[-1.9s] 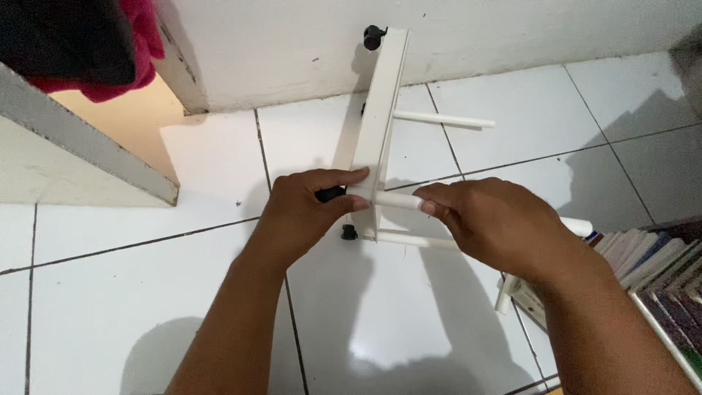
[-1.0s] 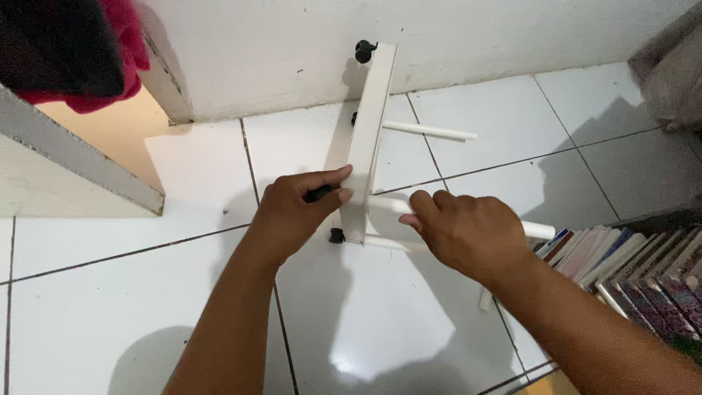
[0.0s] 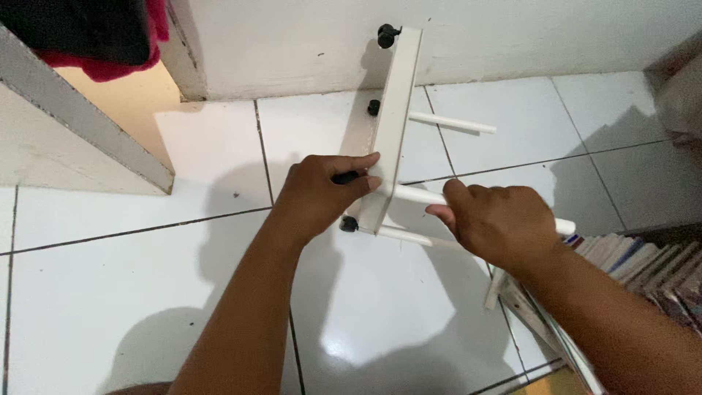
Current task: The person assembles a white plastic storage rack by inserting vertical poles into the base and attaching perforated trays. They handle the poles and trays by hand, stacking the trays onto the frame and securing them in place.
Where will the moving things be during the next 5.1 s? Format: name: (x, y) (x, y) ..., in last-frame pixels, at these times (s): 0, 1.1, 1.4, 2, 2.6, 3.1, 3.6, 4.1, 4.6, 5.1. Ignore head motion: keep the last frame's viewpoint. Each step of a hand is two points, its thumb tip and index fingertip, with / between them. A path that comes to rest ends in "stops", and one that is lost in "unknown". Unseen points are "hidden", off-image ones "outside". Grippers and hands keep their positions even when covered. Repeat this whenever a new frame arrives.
white perforated rack base with wheels: (389, 129) (395, 131) (397, 131) (397, 115) (401, 93) (426, 100) (431, 95) (413, 92) (415, 94) (404, 103)
white plastic pole: (483, 211) (483, 215) (481, 213) (485, 203) (501, 217) (453, 224) (455, 214) (457, 202) (471, 212) (442, 224)
white plastic pole: (495, 285) (495, 285) (495, 285) (495, 285) (495, 285) (495, 285) (495, 285) (500, 251) (514, 202) (526, 185)
left hand: (379, 182)/(373, 163) (386, 189)/(384, 167) (388, 188)/(385, 167) (390, 186)/(385, 166) (375, 145)/(370, 108) (404, 143)/(381, 69) (411, 168)/(426, 136) (393, 163)/(401, 130) (390, 158)/(406, 122) (386, 162)/(404, 125)
right hand: (432, 216)/(466, 208) (408, 211)/(433, 201) (408, 208)/(427, 205) (396, 115)/(398, 123) (392, 147)/(391, 143) (379, 205)/(375, 191) (412, 228)/(388, 204) (494, 229)/(498, 216) (501, 191)/(520, 168) (479, 185)/(477, 153)

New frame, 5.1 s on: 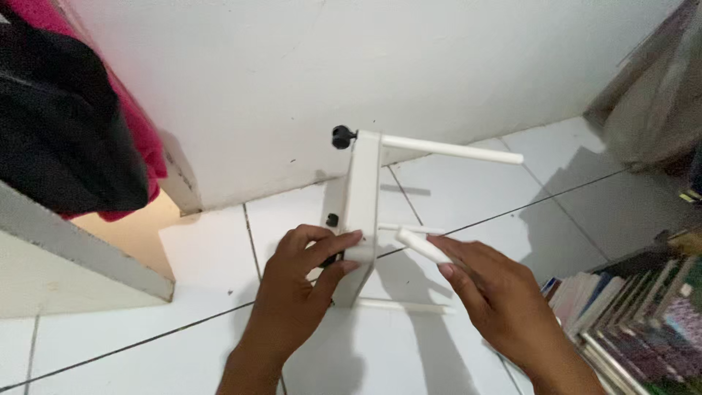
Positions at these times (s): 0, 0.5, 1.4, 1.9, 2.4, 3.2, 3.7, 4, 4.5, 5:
white perforated rack base with wheels: (359, 214) (357, 206) (349, 206) (351, 207) (358, 208) (358, 203) (358, 199) (362, 200) (361, 204) (355, 198)
white plastic pole: (406, 306) (410, 295) (398, 296) (398, 297) (397, 297) (399, 295) (392, 289) (388, 291) (391, 297) (386, 293)
white plastic pole: (461, 267) (458, 262) (445, 254) (431, 259) (450, 256) (444, 249) (447, 244) (443, 253) (445, 255) (441, 246)
left hand: (353, 261)/(362, 230) (343, 254)/(352, 224) (332, 244)/(341, 222) (337, 247)/(345, 224) (345, 247)/(345, 230) (351, 244)/(350, 231) (353, 244)/(353, 232) (360, 248)/(360, 232) (348, 240)/(302, 194) (357, 249)/(360, 225)
right hand: (436, 264)/(432, 235) (413, 269)/(399, 236) (412, 260)/(379, 231) (393, 260)/(383, 247) (389, 264)/(395, 231) (388, 259)/(399, 231) (398, 256)/(426, 245) (395, 254)/(422, 264) (399, 255)/(428, 259) (386, 257)/(414, 240)

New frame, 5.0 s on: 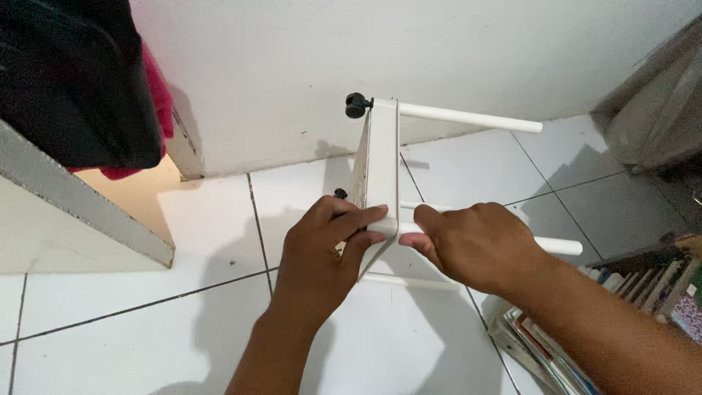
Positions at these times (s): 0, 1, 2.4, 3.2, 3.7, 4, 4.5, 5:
white perforated rack base with wheels: (377, 181) (354, 191) (370, 228) (378, 237) (355, 219) stops
white plastic pole: (409, 282) (432, 299) (487, 243) (492, 254) (495, 227) stops
white plastic pole: (488, 238) (478, 257) (301, 244) (321, 265) (311, 252) (315, 241) (310, 244) (304, 248)
left hand: (380, 235)/(385, 211) (336, 242)/(339, 218) (284, 276)/(285, 249) (288, 229)/(299, 248) (342, 234)/(319, 256) (340, 220)/(339, 246) (338, 234)/(337, 237) (302, 208)/(309, 212)
right hand: (406, 245)/(433, 229) (529, 268)/(548, 251) (498, 230)/(501, 216) (524, 226)/(512, 214) (525, 217)/(522, 201) (326, 152)/(346, 89) (218, 152)/(255, 87) (232, 179)/(259, 195)

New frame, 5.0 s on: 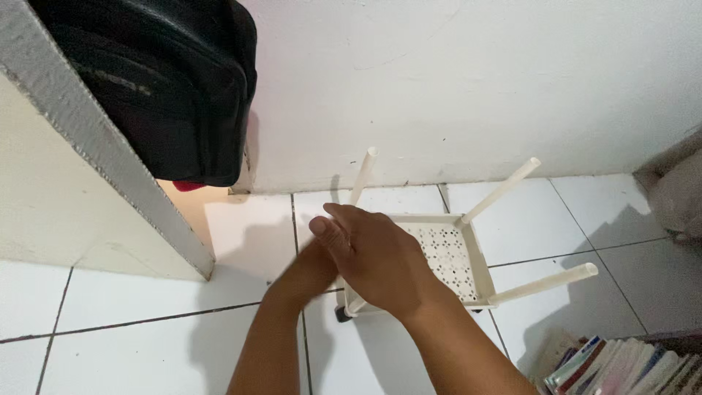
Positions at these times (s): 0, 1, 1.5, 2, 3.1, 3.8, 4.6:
white plastic pole: (543, 284) (543, 284) (543, 284) (543, 284) (515, 299) (533, 296) (533, 296)
left hand: (355, 243)/(359, 247) (371, 170)/(370, 159) (370, 186)/(366, 132) (490, 278)/(508, 234) (493, 312)/(493, 308) (502, 211)/(486, 177) (502, 205)/(496, 199)
right hand: (321, 220)/(331, 231) (328, 74)/(332, 99) (443, 111)/(428, 115) (542, 252)/(531, 250) (551, 227)/(564, 195) (593, 159)/(553, 168) (493, 126)/(482, 149)

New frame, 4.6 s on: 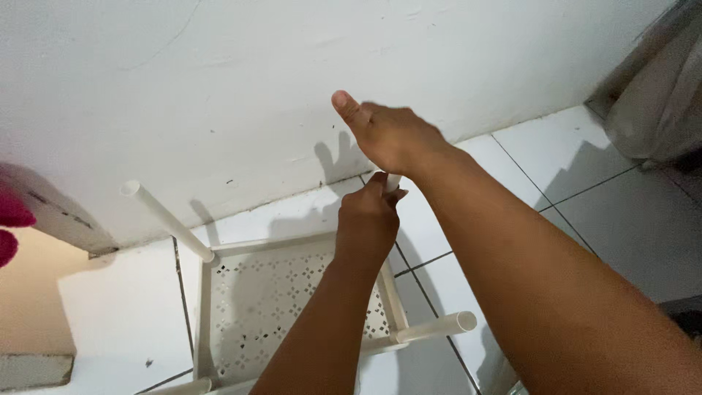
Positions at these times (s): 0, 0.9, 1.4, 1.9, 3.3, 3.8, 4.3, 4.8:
white perforated rack base with wheels: (287, 307) (287, 307) (287, 307) (334, 304) (341, 273) stops
white plastic pole: (435, 328) (435, 328) (417, 340) (468, 347) (475, 309) stops
white plastic pole: (181, 388) (181, 388) (181, 388) (205, 337) (236, 309) stops
left hand: (399, 191)/(395, 184) (374, 211)/(350, 167) outside/(31, 353) (218, 336)/(209, 340) unknown
right hand: (335, 96)/(360, 125) (432, 197)/(437, 179) (420, 331)/(421, 298) (483, 339)/(482, 327) unknown

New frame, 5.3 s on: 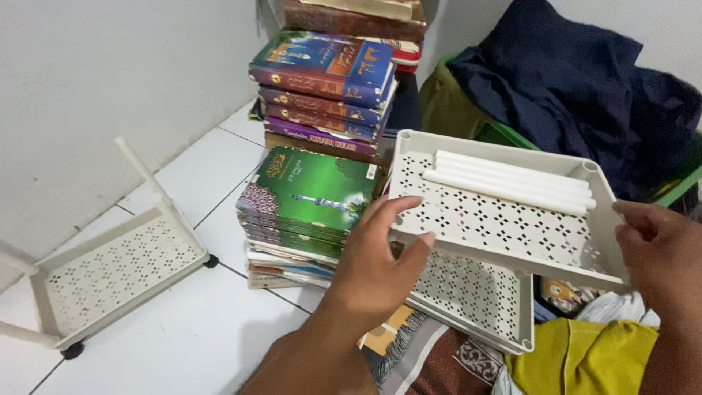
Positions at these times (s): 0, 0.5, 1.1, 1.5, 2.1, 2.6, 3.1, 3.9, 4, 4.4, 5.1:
white perforated tray: (505, 208) (322, 192) (71, 307) (84, 360) (146, 378) (160, 377) (159, 375) (152, 381) (152, 382) (153, 393) outside
white plastic pole: (512, 169) (319, 139) (56, 248) (77, 312) (123, 340) (123, 340) (121, 343) (127, 361) (114, 342) (171, 300) (188, 283)
left hand: (431, 238)/(415, 199) (149, 223)/(151, 196) outside outside outside outside outside outside outside outside outside
right hand: (622, 227)/(626, 207) (469, 182)/(470, 155) (198, 244)/(196, 220) (179, 291)/(168, 272) (152, 352)/(154, 334) (158, 367)/(144, 334) (156, 364)/(146, 330) (149, 354)/(147, 349) (143, 339)/(142, 330) (188, 297)/(195, 289) (157, 375)/(163, 352)

